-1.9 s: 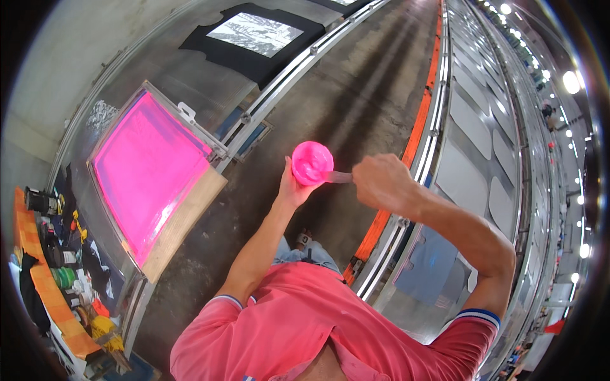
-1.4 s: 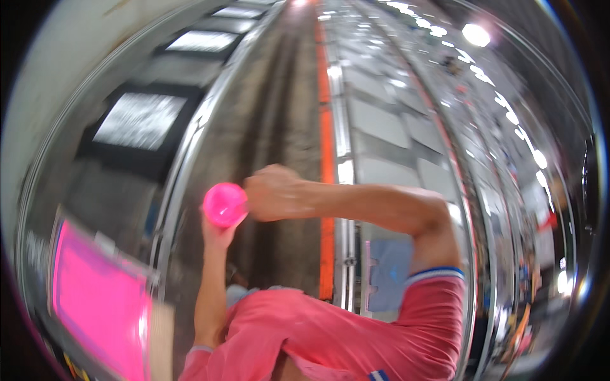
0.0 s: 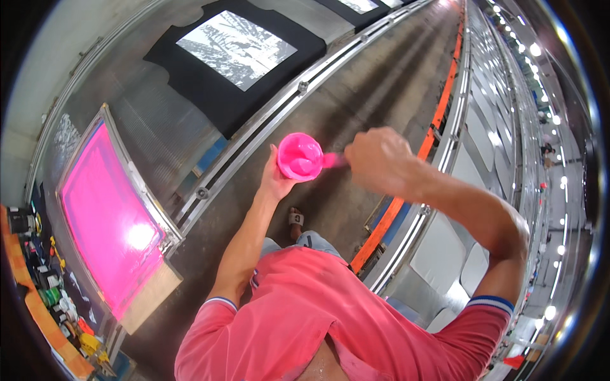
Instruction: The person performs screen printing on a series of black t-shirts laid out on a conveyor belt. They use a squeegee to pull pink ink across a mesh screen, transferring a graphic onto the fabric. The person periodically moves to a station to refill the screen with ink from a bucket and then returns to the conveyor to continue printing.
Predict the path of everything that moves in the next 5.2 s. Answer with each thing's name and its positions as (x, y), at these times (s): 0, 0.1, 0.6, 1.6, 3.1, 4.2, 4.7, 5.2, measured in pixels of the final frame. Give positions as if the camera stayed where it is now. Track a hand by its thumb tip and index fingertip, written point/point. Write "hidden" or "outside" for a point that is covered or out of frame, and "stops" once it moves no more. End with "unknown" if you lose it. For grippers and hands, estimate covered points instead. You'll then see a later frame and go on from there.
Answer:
pink ink cup: (299, 157) (302, 159) (290, 162) (138, 224) (100, 266) (106, 297) (103, 307) (115, 319)
metal ink spatula: (335, 160) (331, 146) (318, 142) (160, 180) (90, 237) (98, 273) (96, 275) (122, 257)
left hand: (272, 144)/(298, 141) (271, 148)/(296, 144) (255, 159)/(278, 146) (132, 212)/(144, 181) (103, 277)/(104, 262) (98, 294)/(107, 293) (105, 317)/(104, 302) (120, 323)/(114, 310)
right hand: (361, 161)/(360, 158) (362, 151)/(362, 149) (345, 149)/(345, 146) (171, 168)/(193, 150) (92, 212)/(96, 203) (104, 255)/(105, 253) (100, 252)/(95, 258) (131, 239)/(125, 242)

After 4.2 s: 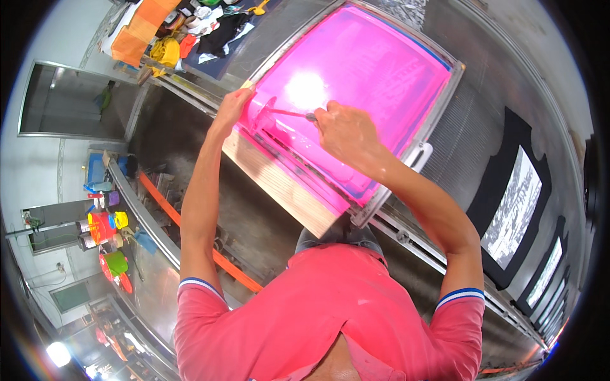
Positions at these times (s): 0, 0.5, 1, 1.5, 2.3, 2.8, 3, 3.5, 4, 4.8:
pink ink cup: (257, 111) (241, 105) (234, 134) (208, 149) (179, 117) (137, 217) (137, 233) (128, 255) stops
metal ink spatula: (297, 114) (294, 111) (320, 138) (337, 138) (187, 126) (123, 212) (120, 225) (121, 244) stops
blue cloth: (145, 240) (145, 240) (145, 240) (145, 240) (145, 240) (145, 240) (145, 240) (145, 240) (145, 240) (162, 278)
left hand: (252, 88)/(254, 96) (222, 96)/(241, 91) (225, 130)/(240, 118) (197, 151)/(207, 136) (183, 117)/(191, 101) (142, 228)/(139, 222) (145, 244)/(140, 237) (151, 267)/(146, 254) (141, 277)/(133, 264) (148, 304)/(141, 290)
right hand: (327, 127)/(328, 125) (331, 122)/(319, 112) (346, 151)/(340, 141) (360, 151)/(356, 157) (201, 133)/(211, 122) (120, 195)/(125, 195) (117, 214)/(121, 214) (117, 230)/(125, 229) (134, 211)/(143, 214) (166, 271)/(169, 268)

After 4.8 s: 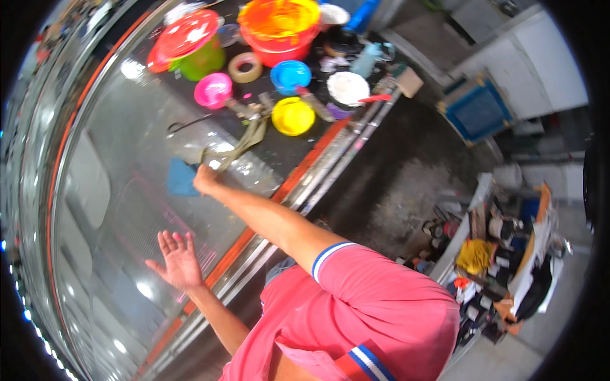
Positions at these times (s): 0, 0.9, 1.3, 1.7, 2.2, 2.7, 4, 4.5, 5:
black rag with teal print: (445, 315) (445, 315) (445, 316) (445, 319) (454, 323) (451, 319) (451, 320) (462, 326) (453, 327)
left hand: (147, 262)/(160, 233) (425, 201)/(430, 226) (464, 277)/(452, 292) (476, 287)/(465, 302) (472, 296)/(460, 304) (449, 316)/(450, 305) (454, 328)/(465, 315) (473, 293)/(456, 305) (470, 290)/(453, 300)
right hand: (196, 179)/(202, 177) (420, 304)/(418, 302) (435, 317)/(435, 320) (421, 312)/(425, 315) (444, 316)/(447, 311) (445, 305)/(447, 302) (434, 311)/(432, 310) (446, 314)/(445, 313) (444, 303)/(443, 308)

